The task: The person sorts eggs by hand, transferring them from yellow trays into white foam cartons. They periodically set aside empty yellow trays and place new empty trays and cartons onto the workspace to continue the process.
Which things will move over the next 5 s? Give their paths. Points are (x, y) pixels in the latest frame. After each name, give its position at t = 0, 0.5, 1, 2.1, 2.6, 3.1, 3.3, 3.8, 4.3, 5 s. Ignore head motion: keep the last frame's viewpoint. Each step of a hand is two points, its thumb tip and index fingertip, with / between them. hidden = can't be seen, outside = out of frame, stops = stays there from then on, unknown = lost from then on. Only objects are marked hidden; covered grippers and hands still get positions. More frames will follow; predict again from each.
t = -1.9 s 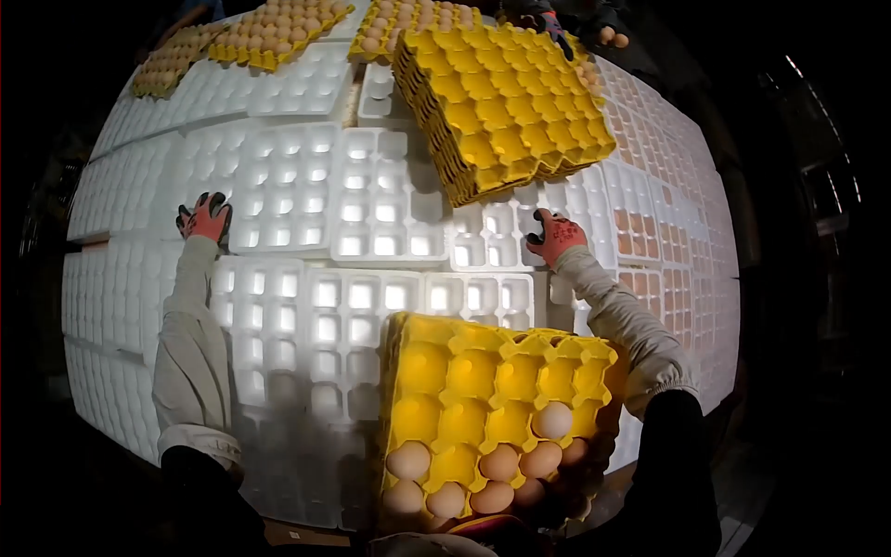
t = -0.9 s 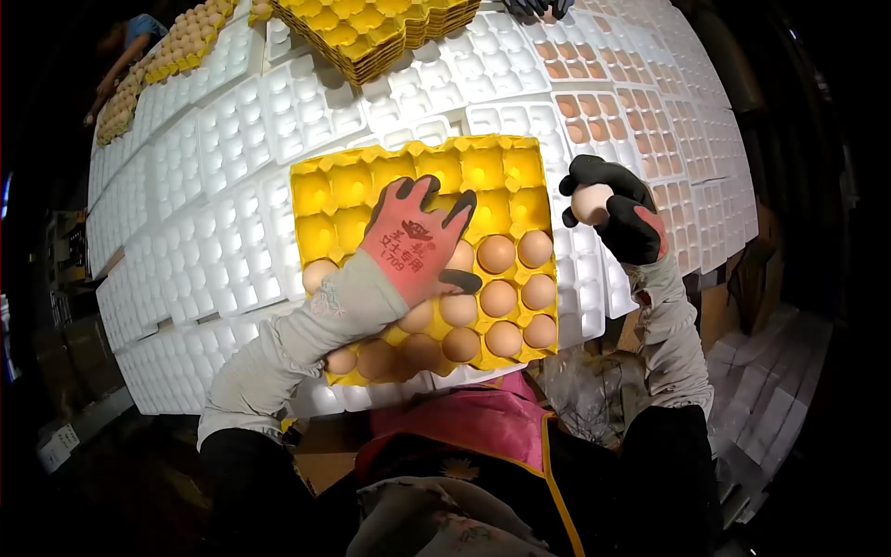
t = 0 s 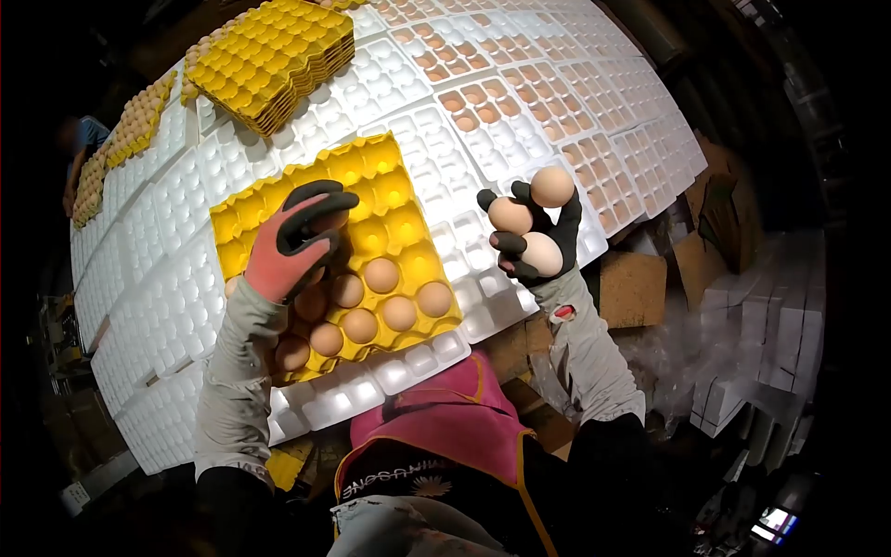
handful of brown eggs: (535, 220) (526, 151) (513, 155) stops
handful of brown eggs: (320, 230) (452, 199) (494, 135) hidden hidden (501, 135) stops
handful of brown eggs: hidden hidden hidden (308, 306) (279, 309) (500, 210) (565, 205) (549, 206) stops
handful of brown eggs: hidden hidden hidden (230, 362) (216, 372) (220, 390) (529, 257) (537, 171) hidden hidden
handful of brown eggs: hidden hidden hidden hidden hidden hidden hidden hidden (398, 303) (429, 302)
handful of brown eggs: hidden hidden hidden hidden hidden (311, 345) (311, 345) (311, 345) (311, 345) (228, 329)
left hand: (350, 264)/(352, 214) (496, 218)/(495, 167) (506, 136)/(513, 125) (213, 351)/(208, 343) (218, 373)/(208, 352) (219, 374)/(237, 329) (550, 276)/(526, 236) (553, 174)/(549, 157) (568, 282)/(567, 259) (204, 361)/(213, 334)
right hand: (557, 195)/(508, 190) (531, 165)/(527, 138) (555, 111)/(557, 88) (321, 312)/(286, 282) (281, 315)/(269, 292) (528, 168)/(486, 186) (570, 207)/(561, 194) (563, 160)/(564, 135) (485, 160)/(471, 146) (445, 297)/(413, 257)

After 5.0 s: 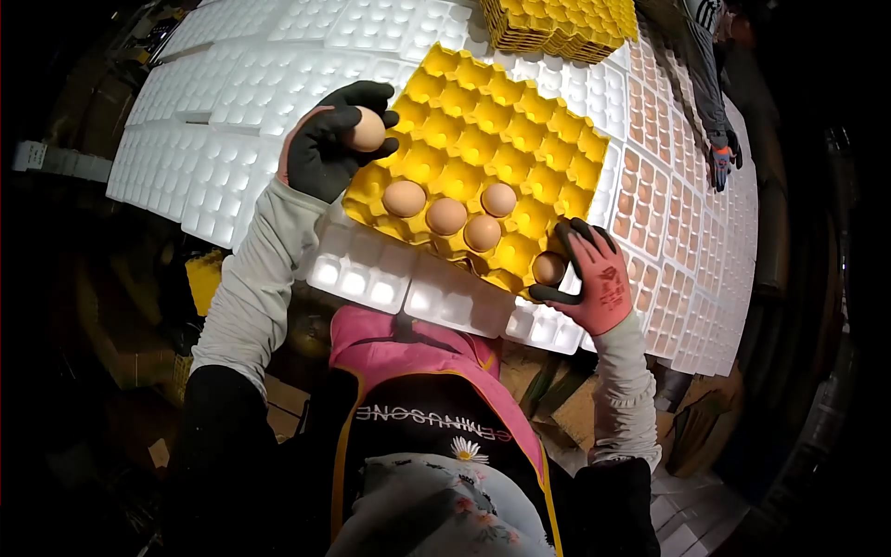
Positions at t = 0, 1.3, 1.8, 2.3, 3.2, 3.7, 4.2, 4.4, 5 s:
yellow egg tray: (484, 167) (484, 167) (484, 167) (498, 168) (549, 3) outside outside stops
stack of empty yellow trays: (560, 25) (560, 25) (560, 25) (560, 25) (543, 3) outside outside stops
handful of brown eggs: (550, 267) (630, 332) (628, 341) hidden hidden hidden hidden hidden hidden
handful of brown eggs: (365, 130) (497, 287) (595, 304) hidden hidden hidden hidden hidden hidden
handful of brown eggs: hidden hidden hidden hidden hidden hidden (484, 88) (540, 63) (544, 84)
left hand: (367, 116)/(396, 110) (591, 313)/(599, 281) (616, 328)/(631, 316) (581, 217)/(597, 178) (505, 16)/outside outside (438, 38)/(453, 14) (453, 76)/(471, 53) (444, 84)/(458, 55)
right hand: (566, 275)/(577, 227) (660, 341)/(639, 311) (649, 333)/(666, 322) (643, 280)/(637, 259) (614, 30)/(619, 24) outside (487, 87)/(491, 60) (543, 69)/(543, 51) (540, 95)/(530, 76)

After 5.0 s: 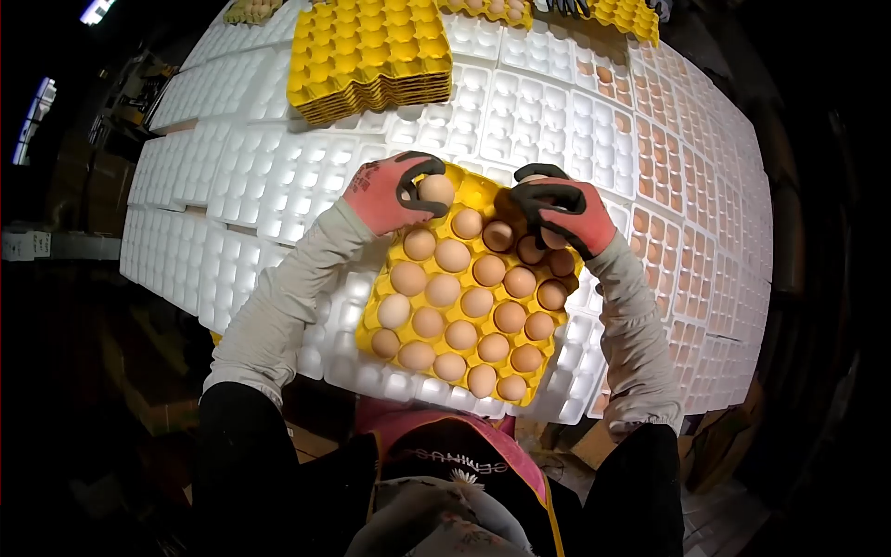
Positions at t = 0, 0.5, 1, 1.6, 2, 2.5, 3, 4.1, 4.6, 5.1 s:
handful of brown eggs: (539, 195) (641, 200) (604, 175) (604, 175) (604, 175) (604, 175) (604, 175) (604, 175) hidden hidden
handful of brown eggs: (432, 191) (491, 182) (587, 145) (606, 154) (606, 154) (606, 154) (606, 154) (606, 154) hidden hidden
handful of brown eggs: hidden hidden hidden (565, 228) (579, 251) (560, 252) (560, 280) (598, 237) stops
handful of brown eggs: hidden hidden hidden (551, 212) (522, 154) (545, 238) (531, 264) (610, 213) hidden hidden
handful of brown eggs: hidden hidden hidden hidden hidden hidden hidden hidden (544, 317) (512, 314)
left hand: (427, 211)/(440, 168) (490, 207)/(507, 178) (583, 157)/(600, 150) (596, 162)/(605, 145) (519, 160)/(532, 142) (537, 245)/(540, 215) (517, 286)/(530, 261) (607, 213)/(628, 202) (531, 220)/(556, 185) (467, 223)/(473, 214)
right hand: (534, 218)/(523, 188) (667, 195)/(642, 178) (623, 164)/(635, 149) (582, 242)/(590, 207) (595, 254)/(602, 230) (570, 270)/(580, 224) (572, 306)/(574, 289) (642, 219)/(662, 203) (547, 332)/(548, 296) (520, 334)/(525, 294)

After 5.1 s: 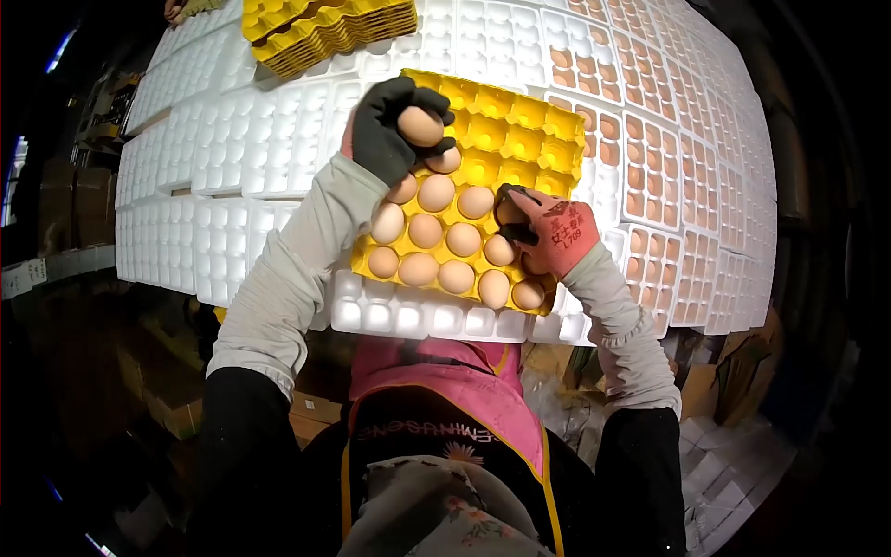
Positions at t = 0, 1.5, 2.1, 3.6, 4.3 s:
handful of brown eggs: (512, 213) (621, 204) stops
handful of brown eggs: (420, 125) (586, 159) stops
handful of brown eggs: hidden hidden hidden (428, 228) (610, 264)
handful of brown eggs: hidden hidden hidden (380, 224) (599, 282)
left hand: (444, 105)/(450, 102) (601, 180)/(599, 166) (616, 230)/(624, 201) (389, 242)/(365, 214) (592, 305)/(597, 276)
right hand: (524, 232)/(523, 188) (647, 191)/(664, 172) (690, 235)/(692, 212) (435, 250)/(441, 214) (606, 267)/(620, 241)

